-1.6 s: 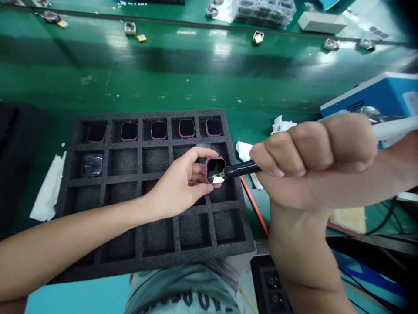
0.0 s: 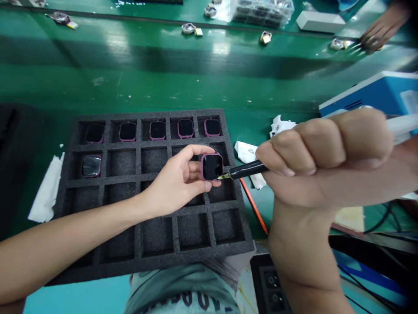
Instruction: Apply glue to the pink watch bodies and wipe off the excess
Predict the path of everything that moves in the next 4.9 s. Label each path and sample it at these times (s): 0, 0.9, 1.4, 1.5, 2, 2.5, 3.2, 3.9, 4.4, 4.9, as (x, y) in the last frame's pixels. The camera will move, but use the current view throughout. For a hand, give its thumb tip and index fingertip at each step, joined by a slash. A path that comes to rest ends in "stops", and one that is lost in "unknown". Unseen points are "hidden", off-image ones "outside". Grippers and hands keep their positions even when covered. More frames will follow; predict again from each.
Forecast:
pink watch body with black screen: (212, 167) (211, 166) (211, 166) (211, 166) (210, 166) (209, 167) (214, 173) (216, 174) stops
black glue syringe with needle tip: (253, 167) (257, 167) (259, 166) (259, 166) (262, 164) (262, 162) (265, 151) (260, 152) (264, 151) (265, 150)
left hand: (214, 189)/(213, 157) (214, 187)/(212, 156) (214, 187)/(212, 156) (214, 187)/(213, 156) (213, 188)/(211, 156) (212, 188)/(210, 157) (214, 193)/(215, 162) (214, 195)/(218, 164) stops

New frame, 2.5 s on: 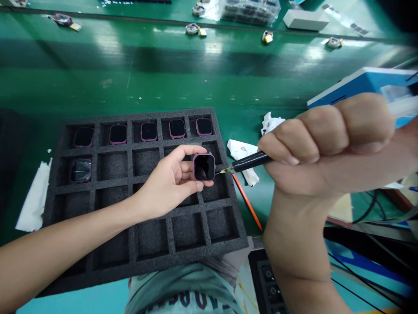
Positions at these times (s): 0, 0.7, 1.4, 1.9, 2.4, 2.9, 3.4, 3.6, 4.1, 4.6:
pink watch body with black screen: (204, 167) (209, 172) (211, 173) (212, 173) (213, 173) (212, 172) (210, 172) stops
black glue syringe with needle tip: (255, 160) (258, 147) (253, 149) (257, 148) (258, 147) (259, 148) (260, 148) (260, 148) (261, 147) (264, 146)
left hand: (208, 188)/(205, 156) (210, 192)/(210, 161) (209, 194)/(212, 163) (211, 192)/(213, 162) (212, 192)/(214, 162) (212, 193)/(213, 162) (211, 192)/(212, 161) (211, 192)/(211, 161) stops

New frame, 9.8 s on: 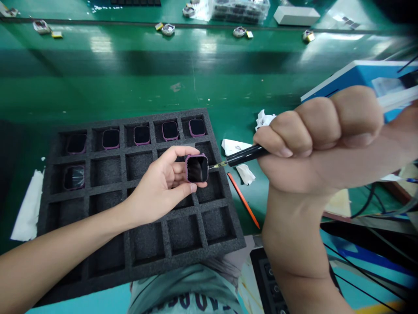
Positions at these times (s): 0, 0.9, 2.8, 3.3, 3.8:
pink watch body with black screen: (197, 168) (196, 168) (196, 166) (197, 169) (189, 180)
black glue syringe with needle tip: (251, 154) (249, 156) (237, 162) (271, 138) (296, 119)
left hand: (202, 189)/(198, 158) (201, 189)/(197, 157) (202, 189)/(197, 156) (200, 172)/(197, 156) (198, 179)/(193, 168)
right hand: outside/(330, 142) outside/(341, 142) (397, 77)/(314, 152) unknown

